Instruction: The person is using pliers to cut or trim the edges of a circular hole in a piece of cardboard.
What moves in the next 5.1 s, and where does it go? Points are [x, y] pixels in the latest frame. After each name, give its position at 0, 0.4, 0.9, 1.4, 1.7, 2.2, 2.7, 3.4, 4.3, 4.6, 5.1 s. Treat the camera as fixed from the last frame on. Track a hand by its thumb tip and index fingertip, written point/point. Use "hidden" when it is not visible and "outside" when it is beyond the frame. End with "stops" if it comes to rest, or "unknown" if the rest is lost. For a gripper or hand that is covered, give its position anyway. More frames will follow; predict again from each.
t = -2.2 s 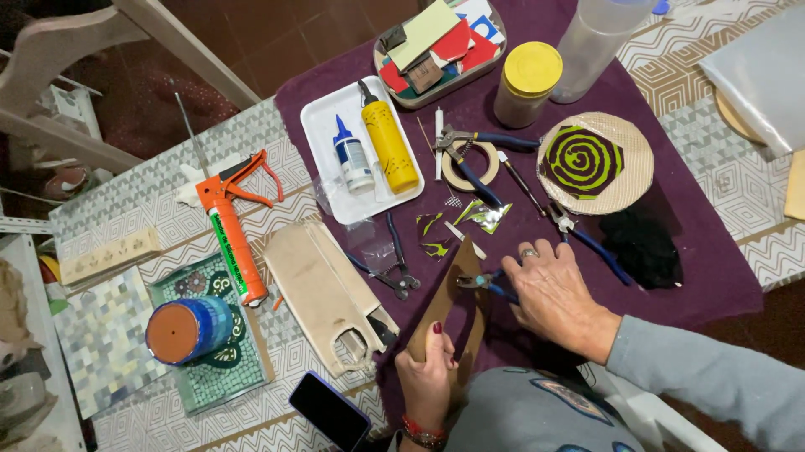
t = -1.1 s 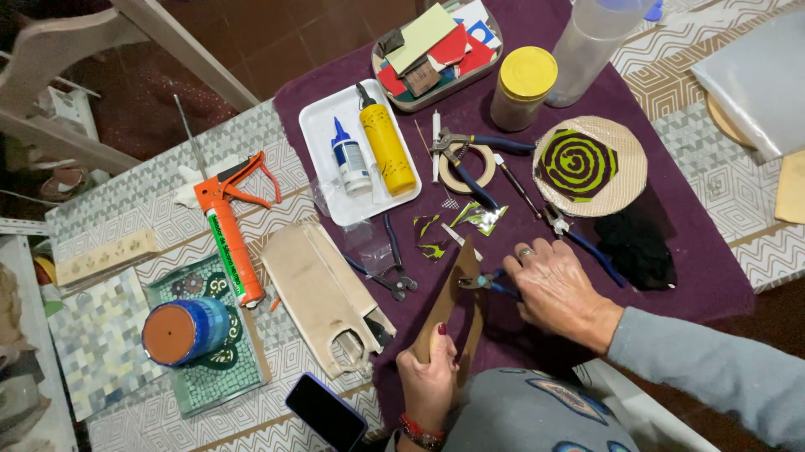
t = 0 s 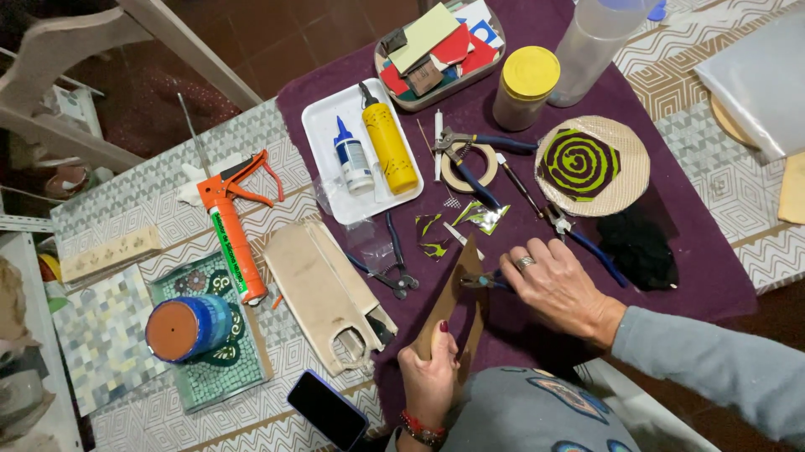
blue-handled cutting pliers: [489, 281] [494, 280] [498, 285] [501, 289] [504, 287] [489, 280] [491, 277] [479, 277] [478, 278] [490, 273] [481, 274]
left hand: [445, 327]/[457, 359] [440, 325]/[454, 357] [446, 331]/[457, 357] [449, 336]/[459, 361] [451, 336]/[458, 358] [436, 326]/[453, 353] [437, 318]/[453, 345] [446, 320]/[460, 339] [437, 321]/[450, 353] [432, 316]/[449, 346] [441, 329]/[440, 338]
right hand: [518, 273]/[509, 251] [535, 296]/[529, 266] [525, 304]/[528, 285] [527, 308]/[532, 290] [536, 308]/[544, 287] [527, 298]/[520, 265] [520, 296]/[518, 263] [512, 288]/[510, 264] [511, 269]/[507, 261] [524, 290]/[520, 259] [513, 286]/[504, 257]

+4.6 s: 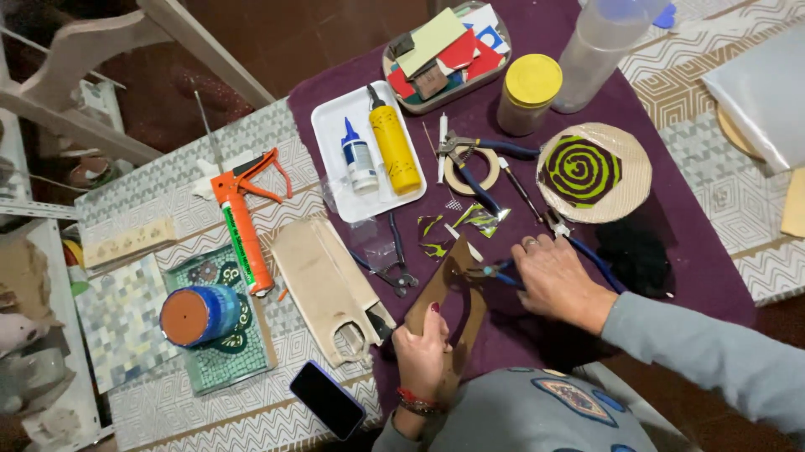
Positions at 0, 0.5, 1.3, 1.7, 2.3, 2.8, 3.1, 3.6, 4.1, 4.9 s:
brown cardboard piece with circular hole: [445, 304] [452, 305] [462, 303] [461, 306] [465, 308] [462, 309] [462, 310] [461, 309] [461, 308] [453, 310]
left hand: [435, 309]/[449, 338] [443, 322]/[442, 331] [431, 301]/[449, 290] [431, 307]/[448, 291] [444, 320]/[452, 298] [453, 327]/[447, 294] [436, 316]/[455, 300] [434, 309]/[453, 290] [433, 309]/[450, 290] [415, 303]/[437, 289]
right hand: [527, 290]/[526, 259] [517, 285]/[509, 256] [519, 293]/[522, 265] [522, 295]/[521, 264] [521, 296]/[526, 269] [523, 296]/[526, 271] [526, 298]/[526, 269] [525, 292]/[526, 268] [527, 285]/[522, 263] [521, 268]/[520, 257]

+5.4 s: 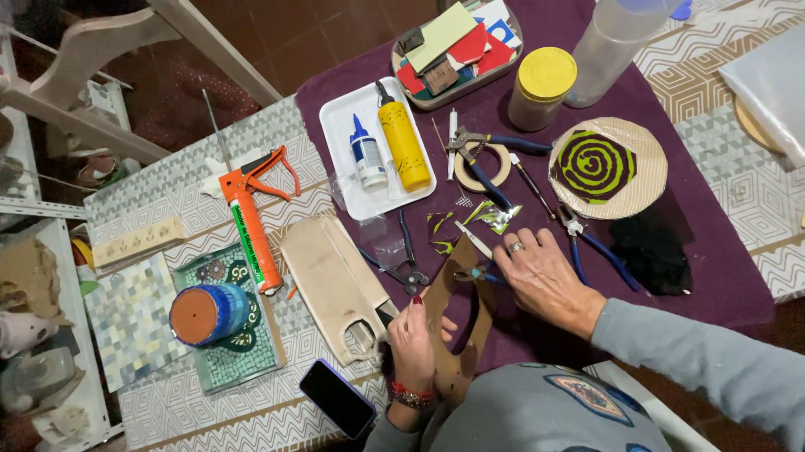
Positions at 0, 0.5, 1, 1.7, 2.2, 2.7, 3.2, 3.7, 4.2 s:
blue-handled cutting pliers: [481, 274] [484, 274] [482, 276] [482, 275] [483, 275] [486, 276] [480, 276] [484, 278] [499, 264]
right hand: [512, 265]/[508, 254] [514, 267]/[515, 258] [513, 267]/[512, 258] [516, 265]/[508, 251] [516, 272]/[511, 258] [520, 279]/[516, 262] [511, 264]/[506, 256] [523, 280]/[513, 260] [537, 272]/[533, 251]

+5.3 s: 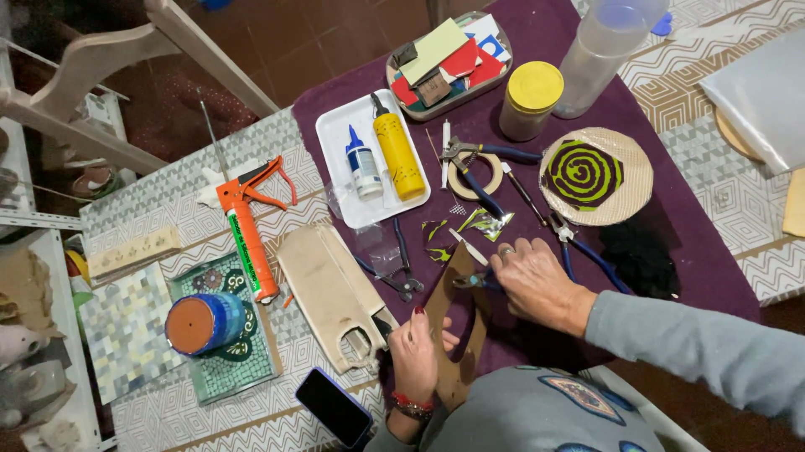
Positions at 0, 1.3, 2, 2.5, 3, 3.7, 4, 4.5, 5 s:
blue-handled cutting pliers: [479, 280] [483, 280] [489, 282] [485, 282] [479, 283] [482, 282] [492, 284] [480, 283] [495, 285]
right hand: [515, 280]/[509, 264] [516, 290]/[523, 278] [523, 291]/[532, 293] [522, 281]/[514, 266] [507, 267]/[504, 259] [516, 275]/[510, 262] [528, 296]/[528, 287] [510, 269]/[510, 264] [527, 300]/[534, 304]

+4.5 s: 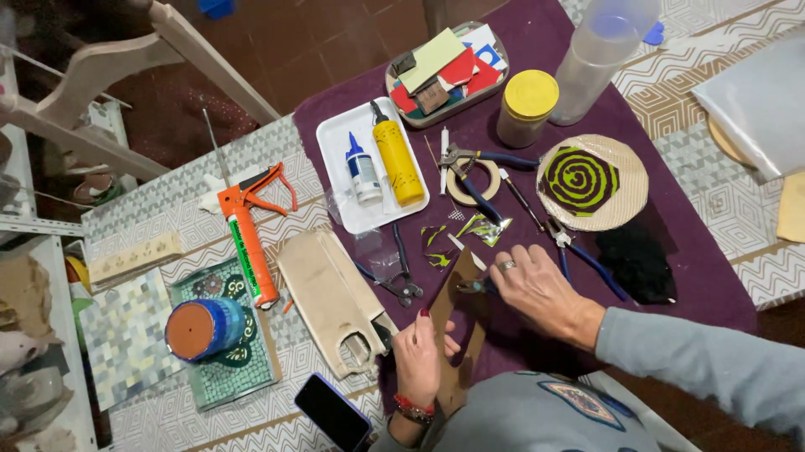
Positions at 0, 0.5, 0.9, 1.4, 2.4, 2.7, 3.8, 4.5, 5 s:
blue-handled cutting pliers: [478, 286] [493, 289] [477, 287] [495, 292] [496, 293] [492, 292] [481, 289] [489, 290] [483, 287]
right hand: [508, 273]/[508, 268] [525, 304]/[532, 307] [503, 272]/[499, 267] [527, 306]/[525, 313] [526, 304]/[530, 306] [532, 294]/[525, 279] [508, 276]/[506, 272] [533, 291]/[520, 273] [526, 297]/[513, 274]

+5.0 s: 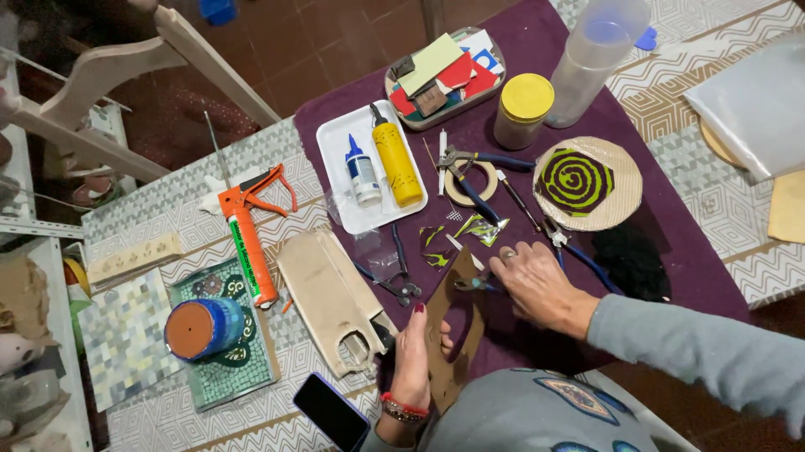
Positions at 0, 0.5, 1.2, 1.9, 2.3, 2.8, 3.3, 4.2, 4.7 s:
blue-handled cutting pliers: [479, 284] [493, 293] [488, 289] [491, 288] [486, 289] [497, 297] [503, 280] [489, 290] [493, 291]
left hand: [416, 308]/[446, 328] [423, 318]/[458, 336] [417, 316]/[443, 335] [427, 317]/[453, 339] [421, 316]/[446, 332] [430, 317]/[454, 345] [409, 314]/[435, 319] [423, 320]/[448, 339] [432, 323]/[453, 348]
right hand: [522, 293]/[508, 270] [530, 306]/[523, 304] [524, 302]/[521, 298] [528, 288]/[520, 272] [521, 295]/[514, 280] [522, 319]/[524, 320] [541, 290]/[538, 273] [516, 312]/[518, 285] [527, 307]/[524, 293]

